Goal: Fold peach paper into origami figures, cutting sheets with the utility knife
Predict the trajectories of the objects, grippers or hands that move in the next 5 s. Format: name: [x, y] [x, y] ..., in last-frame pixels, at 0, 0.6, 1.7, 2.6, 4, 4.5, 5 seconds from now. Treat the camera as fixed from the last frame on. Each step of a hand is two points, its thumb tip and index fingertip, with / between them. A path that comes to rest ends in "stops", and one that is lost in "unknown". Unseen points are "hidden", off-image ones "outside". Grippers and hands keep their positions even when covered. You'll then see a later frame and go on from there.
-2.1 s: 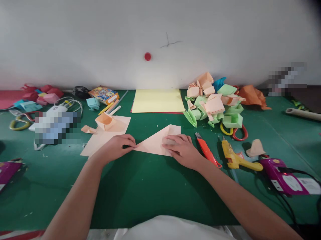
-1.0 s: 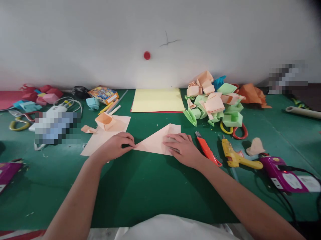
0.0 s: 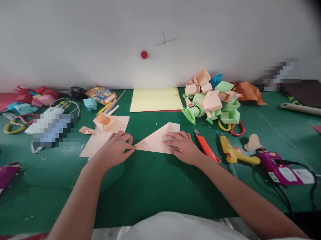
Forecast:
left hand: [133, 149]/[134, 152] [144, 153]/[143, 150] [149, 160]/[149, 145] [151, 162]/[153, 146] [161, 167]/[154, 147] unknown
right hand: [171, 148]/[162, 143] [170, 147]/[162, 143] [168, 144]/[161, 143] [163, 167]/[159, 148] [161, 152]/[154, 150] [144, 153]/[138, 143] [145, 152]/[139, 143]

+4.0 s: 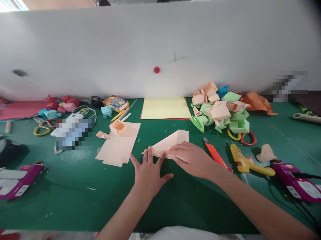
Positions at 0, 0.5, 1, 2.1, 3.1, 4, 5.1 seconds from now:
right hand: [173, 157]/[166, 154] [156, 157]/[150, 148] [157, 156]/[151, 147] [176, 136]/[173, 132] [174, 139]/[175, 132] [170, 150]/[162, 145] [176, 150]/[163, 146]

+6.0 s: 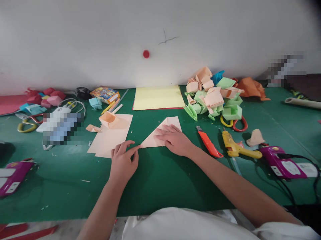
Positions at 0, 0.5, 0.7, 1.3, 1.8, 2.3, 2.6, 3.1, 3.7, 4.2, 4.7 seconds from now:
left hand: [134, 150]/[140, 147] [133, 151]/[139, 149] [132, 151]/[137, 149] [152, 157]/[151, 145] [150, 157]/[148, 145] [150, 158]/[146, 145] [150, 159]/[148, 148] [149, 159]/[148, 148] [150, 159]/[149, 146] [149, 160]/[149, 146] [151, 161]/[151, 149]
right hand: [166, 140]/[154, 137] [165, 140]/[154, 137] [165, 140]/[154, 137] [166, 141]/[154, 136] [165, 140]/[154, 136] [165, 141]/[155, 137] [151, 146]/[141, 142] [150, 144]/[141, 140] [170, 119]/[163, 120] stops

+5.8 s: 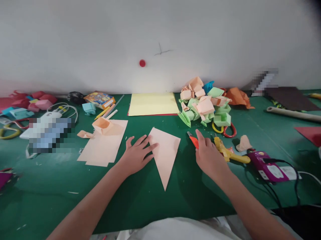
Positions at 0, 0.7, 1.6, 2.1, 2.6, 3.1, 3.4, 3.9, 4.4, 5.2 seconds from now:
folded peach paper triangle: [165, 152] [164, 153] [158, 165] stops
red utility knife: [197, 144] [180, 149] [171, 145] [167, 149] [159, 150] stops
left hand: [152, 154]/[158, 145] [156, 157]/[158, 146] [142, 149]/[146, 140] [143, 153]/[145, 141] stops
right hand: [198, 149]/[198, 131] [183, 145]/[181, 137] [177, 147]/[172, 140] [172, 152]/[168, 147] [163, 153]/[160, 150] [163, 153]/[159, 150] [162, 153]/[159, 150] [163, 153]/[158, 151] stops

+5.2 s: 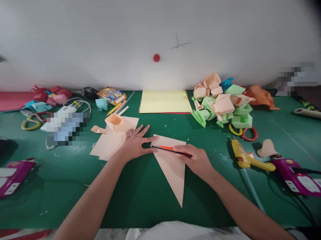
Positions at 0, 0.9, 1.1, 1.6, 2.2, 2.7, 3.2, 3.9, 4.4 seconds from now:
red utility knife: [173, 151] [175, 151] [175, 151] [176, 151] [177, 151] [179, 151] [180, 151] [182, 151] [183, 152]
right hand: [179, 153]/[173, 150] [180, 153]/[175, 149] [181, 153]/[176, 150] [181, 153]/[176, 150] [182, 154]/[176, 151] [184, 155]/[178, 152] [186, 154]/[179, 151] [188, 154]/[181, 152] [188, 155]/[182, 152]

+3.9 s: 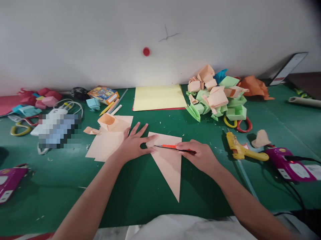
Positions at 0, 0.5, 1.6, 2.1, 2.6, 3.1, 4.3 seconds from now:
left hand: [154, 149]/[155, 136] [154, 149]/[155, 136] [161, 150]/[160, 132] stops

